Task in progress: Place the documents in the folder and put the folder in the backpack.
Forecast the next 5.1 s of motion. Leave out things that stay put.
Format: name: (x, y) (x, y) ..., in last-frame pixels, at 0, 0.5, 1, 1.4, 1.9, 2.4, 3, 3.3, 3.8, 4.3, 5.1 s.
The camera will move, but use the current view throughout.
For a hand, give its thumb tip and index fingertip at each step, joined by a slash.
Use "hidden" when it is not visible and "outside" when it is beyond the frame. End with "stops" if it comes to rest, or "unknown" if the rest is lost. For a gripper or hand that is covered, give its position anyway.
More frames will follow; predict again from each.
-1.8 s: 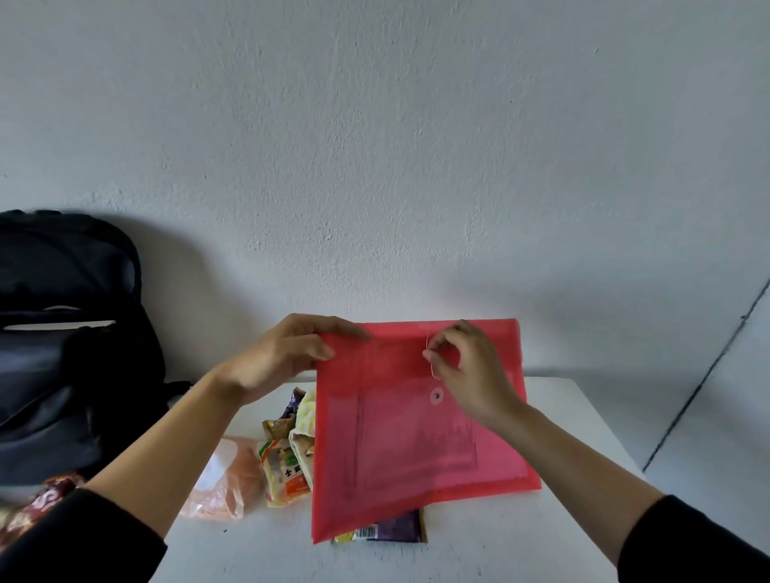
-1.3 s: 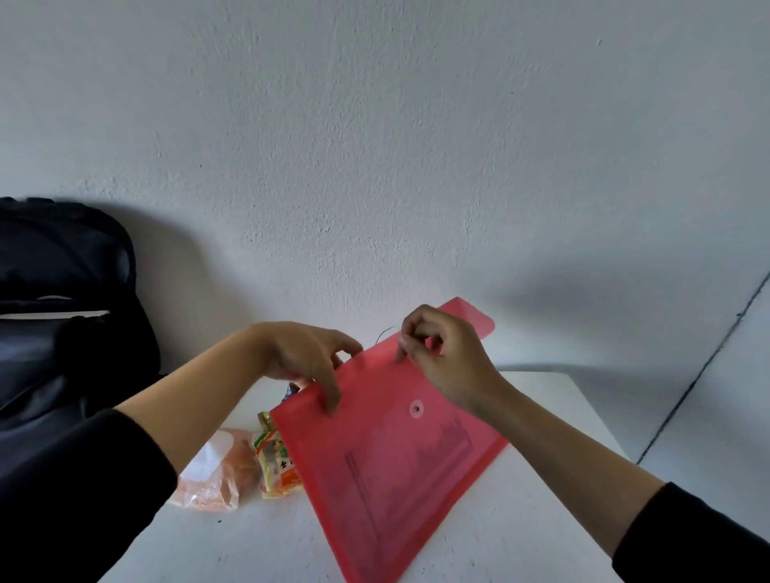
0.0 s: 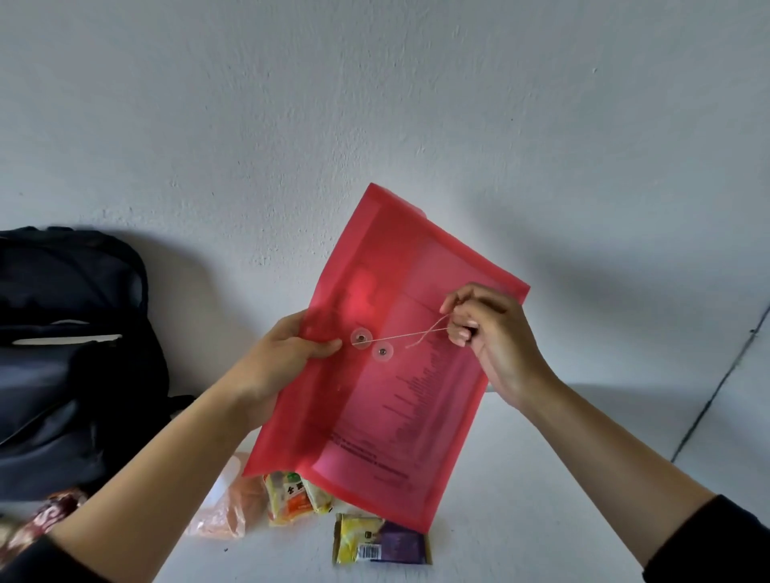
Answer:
red plastic document folder: (387, 358) (377, 350) (379, 343) (384, 322) (376, 360) (377, 349) (364, 348) (378, 351) (370, 343) (360, 378) (359, 293)
left hand: (341, 349)/(352, 324) (333, 339)/(342, 319) (339, 340)/(346, 314) (334, 325)/(333, 296) (345, 374)/(354, 352) (358, 345)/(349, 329) (352, 340)/(347, 325) (354, 347)/(349, 336) (346, 347)/(335, 332) (341, 380)/(325, 362) (331, 316)/(319, 299)
right hand: (456, 312)/(451, 319) (416, 337)/(435, 350) (393, 348)/(429, 334) (417, 314)/(446, 340) (418, 346)/(444, 364) (421, 312)/(440, 328) (389, 357)/(391, 358) (394, 332)/(405, 337) (364, 380)/(369, 398) (386, 389)/(392, 404) (370, 365)/(366, 374)

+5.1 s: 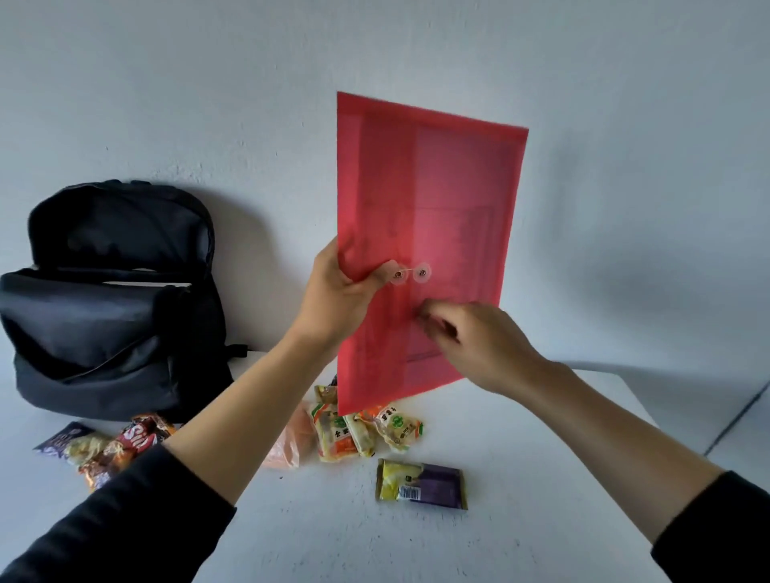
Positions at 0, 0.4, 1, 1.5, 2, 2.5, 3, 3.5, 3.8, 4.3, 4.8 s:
red plastic document folder: (421, 250) (433, 333) (452, 304) (438, 319) (427, 307) (426, 316) (410, 317) (284, 330) (146, 359) (45, 316) (10, 281)
left hand: (394, 270)/(385, 253) (412, 326)/(406, 305) (424, 301)/(420, 285) (429, 308)/(420, 288) (417, 296)/(407, 276) (405, 297)/(401, 271) (385, 304)/(380, 280) (248, 315)/(252, 299) (174, 319)/(187, 304) outside outside
right hand: (427, 318)/(421, 327) (439, 304)/(451, 320) (449, 282)/(462, 300) (439, 332)/(445, 348) (441, 324)/(438, 334) (443, 301)/(448, 303) (419, 335)/(423, 337) (361, 319)/(396, 295) (168, 290)/(153, 271) (106, 252)/(103, 253) (82, 237)/(68, 225)

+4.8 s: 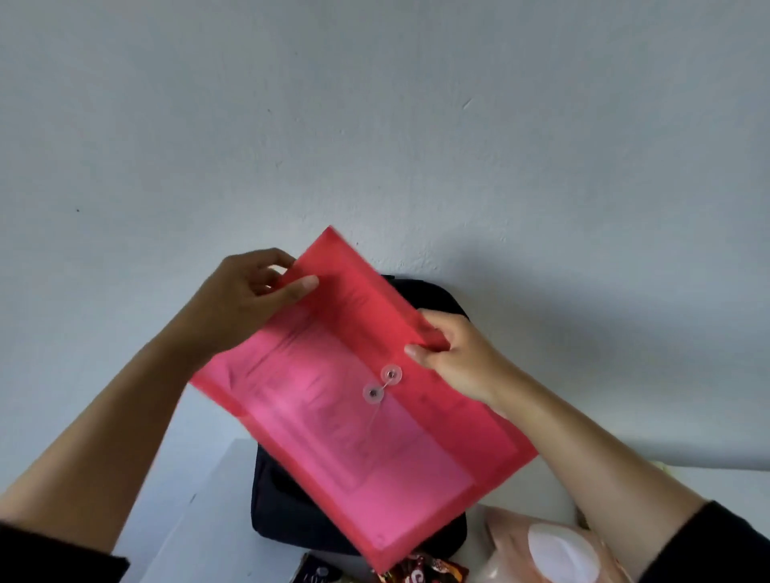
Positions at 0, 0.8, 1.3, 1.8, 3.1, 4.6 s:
red plastic document folder: (361, 403) (391, 246) (354, 261) (358, 260) (361, 301) (342, 359)
left hand: (320, 284)/(309, 287) (355, 374)/(360, 377) (360, 385)/(374, 384) (358, 402)/(375, 397) (348, 393)/(348, 389) (350, 400)/(340, 401)
right hand: (406, 346)/(394, 333) (442, 250)/(442, 234) (402, 271)/(408, 252) (405, 329)/(402, 301) (418, 355)/(417, 338) (402, 352)/(398, 336)

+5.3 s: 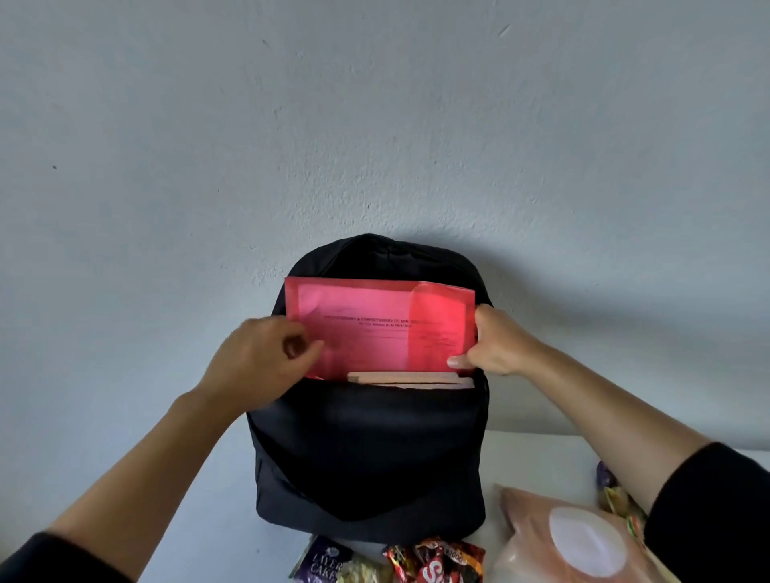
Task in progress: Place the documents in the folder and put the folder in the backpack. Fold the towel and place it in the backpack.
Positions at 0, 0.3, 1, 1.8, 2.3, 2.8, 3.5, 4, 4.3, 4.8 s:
red plastic document folder: (383, 337) (383, 329) (381, 324) (368, 316) stops
yellow striped towel: hidden hidden hidden (701, 473) (716, 481) outside outside outside outside outside
yellow and orange snack packet: hidden hidden hidden (676, 561) outside outside outside stops
left hand: (325, 345)/(303, 358) (295, 317)/(294, 307) (300, 319)/(291, 266) (546, 431)/(561, 432) (723, 539)/(678, 477) outside outside outside outside outside
right hand: (444, 365)/(451, 327) (442, 313)/(449, 294) (441, 306)/(453, 269) (617, 426)/(614, 433) (706, 541)/(691, 528) outside outside outside outside outside

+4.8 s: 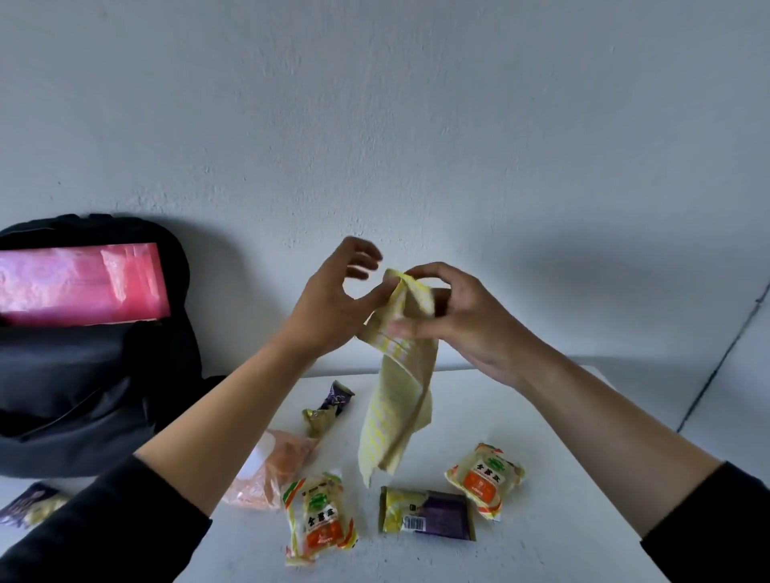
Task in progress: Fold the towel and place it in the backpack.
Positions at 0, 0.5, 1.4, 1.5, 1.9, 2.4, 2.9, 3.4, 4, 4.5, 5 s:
yellow striped towel: (399, 373) (431, 421) (406, 401) (410, 382) (406, 294) (429, 416) (423, 459) (425, 456) (420, 457) (427, 433) (422, 419)
left hand: (393, 276)/(382, 265) (389, 319)/(401, 293) (400, 265)/(408, 270) (393, 229)/(388, 242) (348, 176)/(351, 184) (338, 417)/(349, 411) (347, 478)/(345, 487) (353, 486)/(362, 460) (360, 513)/(366, 507) (364, 423)/(351, 430) (382, 471)/(374, 455)
right hand: (392, 330)/(398, 285) (404, 294)/(415, 305) (383, 267)/(408, 249) (403, 308)/(422, 266) (479, 254)/(481, 251) (483, 463)/(513, 463) (488, 483)/(507, 499) (480, 457)/(484, 443) (499, 529)/(488, 525) (474, 406)/(478, 403) (468, 436)/(485, 429)

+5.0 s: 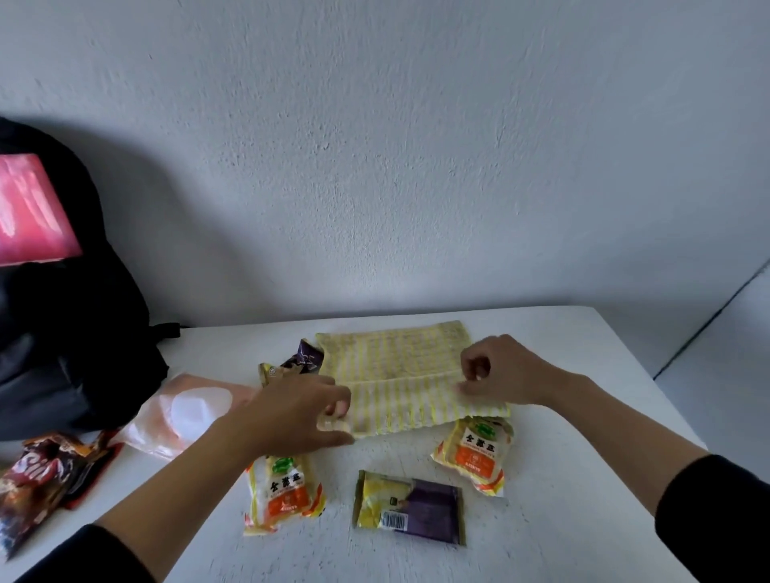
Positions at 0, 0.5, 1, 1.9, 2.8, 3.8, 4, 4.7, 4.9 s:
yellow striped towel: (403, 379) (403, 386) (423, 397) (413, 378) (395, 388) (395, 273) (400, 369) (405, 387) (406, 374)
left hand: (358, 434)/(349, 414) (347, 430)/(355, 418) (348, 376)/(342, 389) (377, 399)/(377, 378) (375, 364)/(357, 353) (376, 312)/(382, 308) (389, 403)/(381, 412) (388, 376)/(372, 359) (384, 348)/(378, 331)
right hand: (456, 392)/(476, 385) (487, 388)/(479, 390) (499, 353)/(485, 362) (461, 362)/(470, 355) (421, 369)/(432, 374) (419, 285)/(435, 300) (418, 398)/(440, 390) (411, 367)/(425, 353) (421, 343)/(418, 343)

